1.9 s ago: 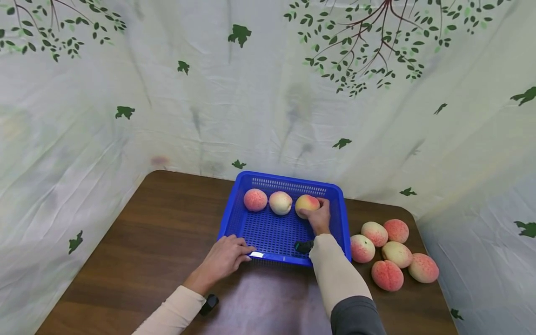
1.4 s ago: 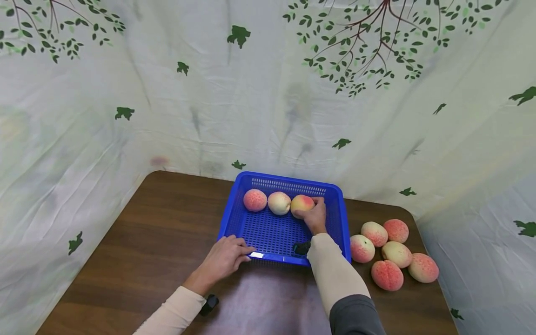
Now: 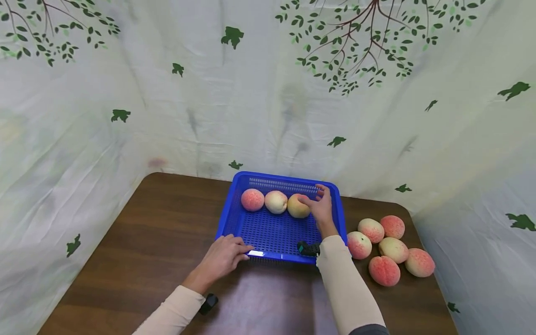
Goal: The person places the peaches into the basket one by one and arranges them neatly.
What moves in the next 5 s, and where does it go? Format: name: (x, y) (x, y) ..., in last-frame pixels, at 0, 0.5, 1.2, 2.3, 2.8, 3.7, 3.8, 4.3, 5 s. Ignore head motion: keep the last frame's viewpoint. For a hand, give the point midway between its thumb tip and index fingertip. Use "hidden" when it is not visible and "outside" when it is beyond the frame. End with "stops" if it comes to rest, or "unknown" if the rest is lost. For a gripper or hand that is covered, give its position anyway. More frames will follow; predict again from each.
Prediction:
deep red-pink peach: (384, 271) (384, 271) (384, 271) (384, 270) (383, 269) (391, 270) (392, 269) (388, 256) (337, 223)
right hand: (301, 191) (329, 197) (380, 235) (378, 263) (375, 265) (382, 264) (384, 263) (381, 250) (331, 219)

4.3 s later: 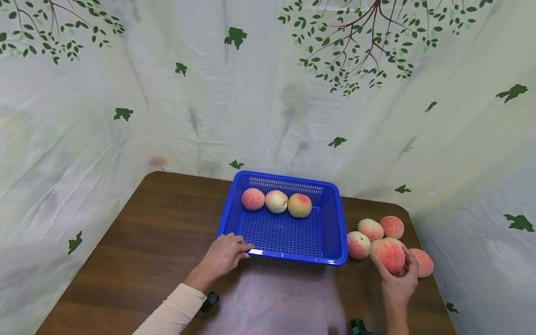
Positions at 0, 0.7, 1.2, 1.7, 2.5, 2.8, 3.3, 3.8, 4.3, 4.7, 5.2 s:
deep red-pink peach: (387, 256) (337, 223) (297, 200) (262, 200) (252, 216) (249, 217) stops
right hand: (381, 250) (331, 218) (289, 196) (254, 197) (244, 215) stops

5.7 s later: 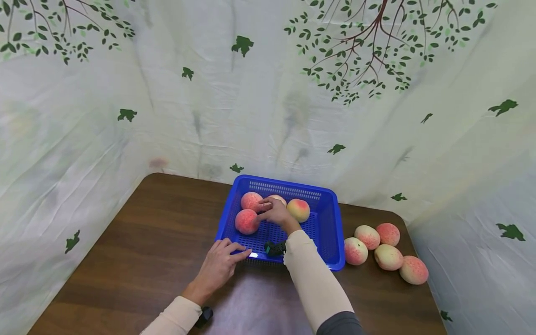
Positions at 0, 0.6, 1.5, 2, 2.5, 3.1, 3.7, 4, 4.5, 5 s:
cream and pink peach with dark stem: (355, 251) (355, 251) (355, 251) (355, 251) (355, 250) (355, 250) (358, 250) (363, 246) (359, 230) (331, 212)
right hand: (249, 211) (284, 206) (354, 226) (360, 241) (351, 248) (347, 247) (353, 249) (359, 245) (354, 226) (325, 209)

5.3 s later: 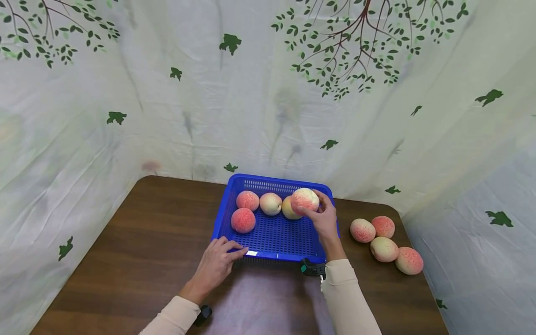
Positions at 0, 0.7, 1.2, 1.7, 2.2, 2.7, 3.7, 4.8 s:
cream and pink peach with dark stem: (305, 201) (277, 210) (271, 220) stops
right hand: (299, 198) (270, 206) (264, 217) (264, 222) (262, 221) (262, 221) (263, 219) (306, 211)

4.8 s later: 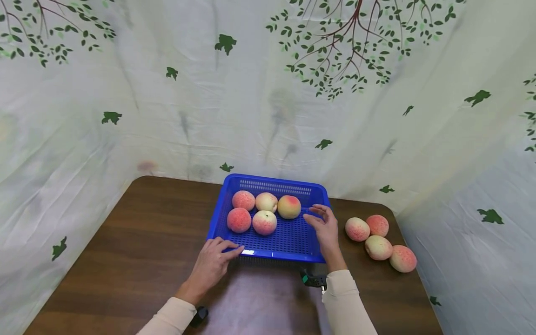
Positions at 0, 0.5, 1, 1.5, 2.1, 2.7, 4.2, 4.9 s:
speckled pink and pale green peach: (403, 259) (403, 259) (403, 259) (403, 259) (402, 257) (405, 259) (361, 219) (316, 204)
right hand: (301, 210) (345, 219) (385, 232) (403, 243) (396, 253) (399, 255) (356, 215) (312, 203)

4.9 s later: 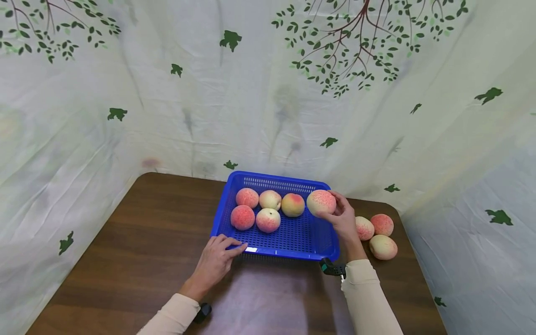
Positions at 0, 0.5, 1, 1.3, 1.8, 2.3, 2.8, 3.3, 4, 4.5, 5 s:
speckled pink and pale green peach: (321, 203) (308, 203) (300, 209) (297, 213) (295, 221) (293, 223) (293, 223) (291, 224) stops
right hand: (316, 201) (302, 201) (293, 205) (291, 211) (289, 219) (288, 222) (288, 222) (287, 223) (289, 217) (301, 206) (329, 205)

